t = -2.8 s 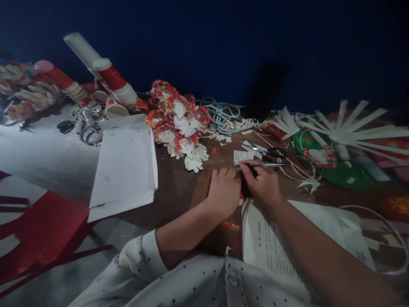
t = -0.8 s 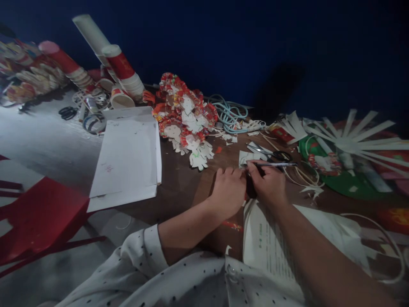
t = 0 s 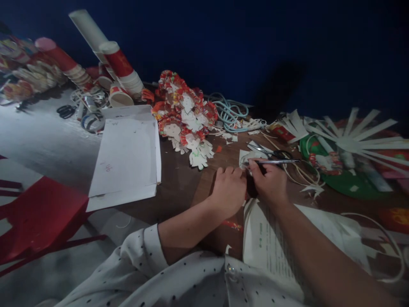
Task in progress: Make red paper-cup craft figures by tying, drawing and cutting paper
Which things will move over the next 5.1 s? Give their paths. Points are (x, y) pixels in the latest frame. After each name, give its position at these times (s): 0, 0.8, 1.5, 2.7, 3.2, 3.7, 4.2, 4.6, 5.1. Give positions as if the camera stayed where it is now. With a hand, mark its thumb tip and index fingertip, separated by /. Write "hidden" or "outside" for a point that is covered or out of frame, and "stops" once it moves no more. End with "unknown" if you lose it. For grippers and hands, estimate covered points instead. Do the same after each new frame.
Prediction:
right hand: (251, 161)/(248, 161) (254, 161)/(249, 159) (251, 163)/(247, 162) (250, 164)/(245, 163) (248, 164)/(243, 165) (249, 165)/(245, 165) (251, 163)/(246, 162) (247, 164)/(243, 166) (260, 160)/(258, 153)

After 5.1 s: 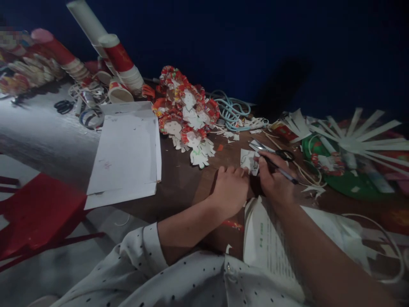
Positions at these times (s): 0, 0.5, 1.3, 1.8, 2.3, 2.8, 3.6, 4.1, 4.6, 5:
dark pen: (279, 169) (295, 171) (269, 165) (268, 164) (268, 163) (277, 157) (262, 149) (263, 147) (267, 146) (275, 147)
small white paper piece: (249, 161) (250, 161) (248, 161) (249, 159) (247, 157) stops
left hand: (244, 182)/(245, 174) (244, 181)/(245, 172) (243, 182)/(246, 172) (251, 183)/(252, 167) (250, 179)/(251, 164) (251, 179)/(248, 170) stops
right hand: (262, 159)/(260, 152) (279, 154)/(278, 145) (257, 158)/(255, 152) (257, 158)/(255, 152) (257, 159)/(255, 152) (254, 155)/(249, 155) (246, 154)/(244, 155) (247, 152)/(246, 153) (249, 151)/(247, 152) (254, 149)/(252, 150)

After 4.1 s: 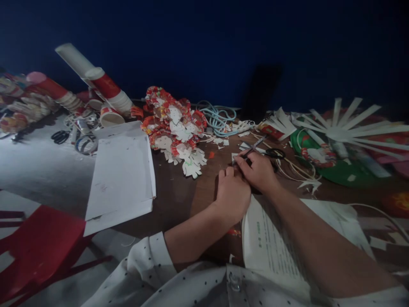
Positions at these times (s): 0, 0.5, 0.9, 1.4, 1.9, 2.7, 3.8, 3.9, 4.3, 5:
dark pen: (251, 149) (255, 148) (262, 148) (250, 148) (243, 146) (249, 146) (262, 143) (260, 145) (256, 146) (261, 142)
right hand: (237, 156)/(236, 157) (238, 155)/(237, 156) (242, 152)/(241, 154) (236, 156)/(236, 157) (232, 157)/(233, 157) (236, 153)/(236, 154) (245, 149)/(245, 149) stops

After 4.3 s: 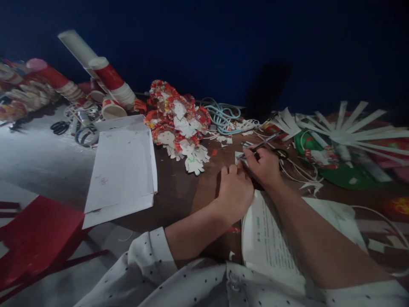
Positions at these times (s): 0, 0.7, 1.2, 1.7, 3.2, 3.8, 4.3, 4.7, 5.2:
dark pen: (260, 145) (266, 142) (265, 142) (262, 145) (267, 171) (265, 172) (279, 169) (275, 167) (274, 166)
left hand: (247, 182)/(244, 174) (247, 181)/(244, 172) (247, 181)/(244, 171) (247, 181)/(244, 171) (246, 180)/(245, 169) (249, 173)/(250, 168) stops
right hand: (245, 149)/(245, 149) (248, 147)/(248, 148) (248, 146)/(248, 147) (248, 146)/(248, 147) (260, 167)/(255, 160) (261, 168)/(255, 162) (264, 159)/(260, 151) (258, 161)/(256, 154) (258, 160)/(254, 154)

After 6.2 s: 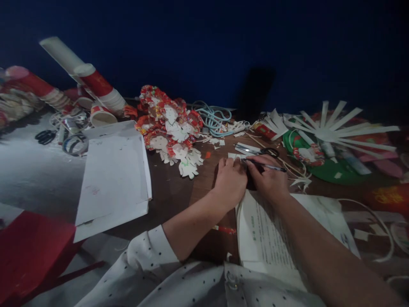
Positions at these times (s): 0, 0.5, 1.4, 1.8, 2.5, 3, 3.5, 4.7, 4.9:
dark pen: (268, 166) (270, 165) (274, 170) (274, 172) (272, 170) (271, 173) (272, 176) (282, 174) (278, 173)
right hand: (249, 163)/(247, 158) (252, 163)/(250, 159) (255, 168)/(252, 164) (254, 168)/(252, 164) (253, 167)/(251, 162) (253, 170)/(252, 165) (253, 173)/(252, 169) (264, 166)/(259, 159) (264, 165)/(259, 158)

